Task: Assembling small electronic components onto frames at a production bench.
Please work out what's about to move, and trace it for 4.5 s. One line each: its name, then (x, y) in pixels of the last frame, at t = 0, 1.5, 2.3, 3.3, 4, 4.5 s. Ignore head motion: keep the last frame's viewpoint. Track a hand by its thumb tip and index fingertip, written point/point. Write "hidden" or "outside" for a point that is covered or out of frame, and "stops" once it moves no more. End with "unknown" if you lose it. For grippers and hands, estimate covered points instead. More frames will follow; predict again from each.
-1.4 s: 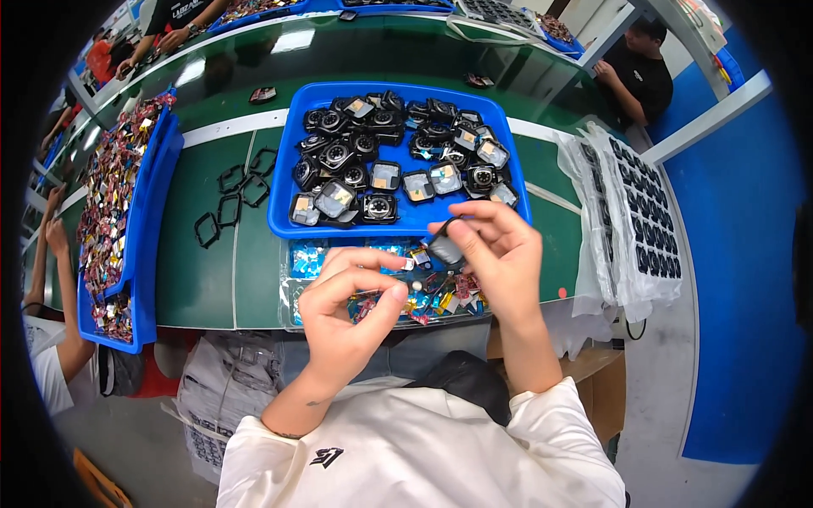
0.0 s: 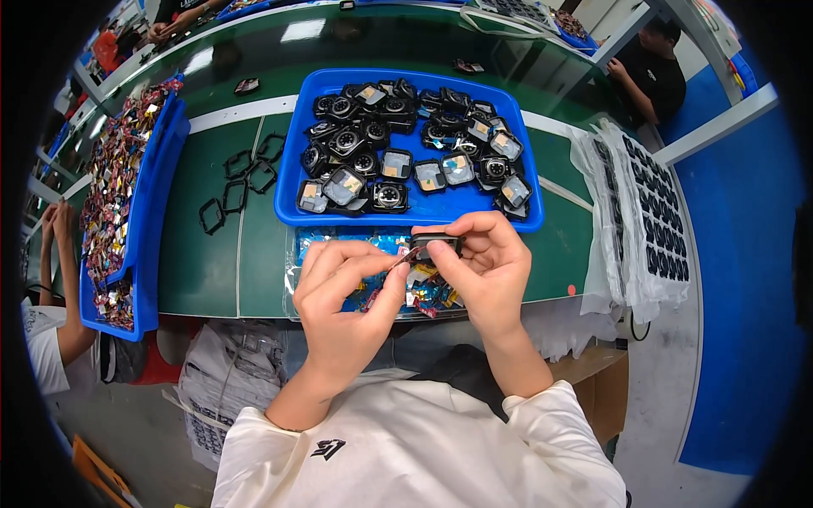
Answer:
black smartwatch casing: (434, 246) (424, 273) (552, 70) (536, 91) stops
red circuit board with battery: (399, 262) (414, 271) (548, 70) (534, 90) stops
left hand: (392, 268)/(388, 259) (404, 277)/(397, 255) (299, 262)/(292, 245) (334, 272)/(331, 272) (382, 271)/(366, 241) (389, 287)/(376, 291)
right hand: (434, 246)/(452, 226) (426, 258)/(422, 240) (561, 76)/(564, 70) (572, 100)/(559, 98) (408, 291)/(411, 276) (415, 287)/(417, 279)

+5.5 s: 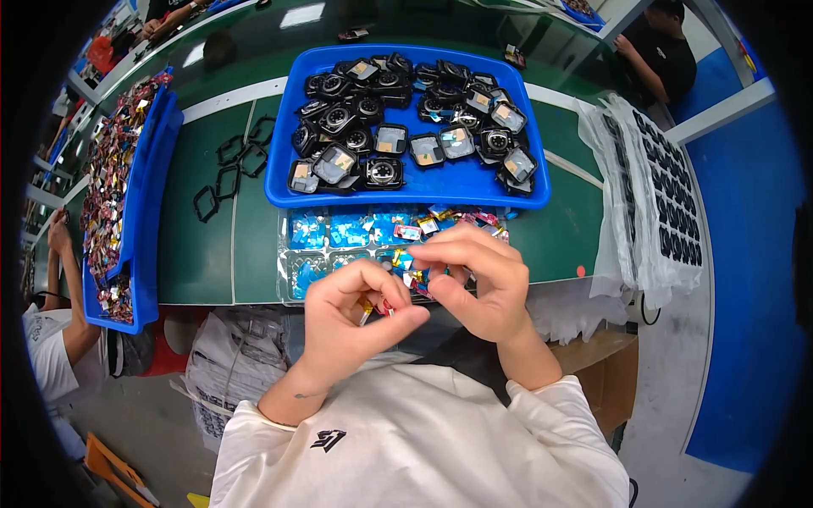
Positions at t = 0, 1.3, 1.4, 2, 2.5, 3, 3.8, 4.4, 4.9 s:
black smartwatch casing: (426, 150) (426, 150) (426, 150) (426, 150) (436, 195) (414, 272) (405, 268) (421, 267) (431, 272)
red circuit board with battery: (380, 306) (394, 309) (394, 309) (360, 284) (345, 284) (369, 274) (383, 276) (403, 280) (411, 278)
left hand: (417, 310)/(388, 301) (409, 313)/(408, 305) (410, 314)/(409, 306) (381, 281)/(385, 278) (378, 282)/(375, 277) (398, 270)/(399, 264) (394, 271)/(392, 264) (404, 297)/(399, 294) (402, 293)/(406, 292)
right hand: (429, 292)/(428, 262) (432, 303)/(428, 309) (431, 305)/(426, 312) (446, 169)/(447, 141) (436, 202)/(431, 169) (415, 281)/(405, 249) (418, 264)/(408, 239) (416, 265)/(410, 242) (423, 267)/(421, 247)

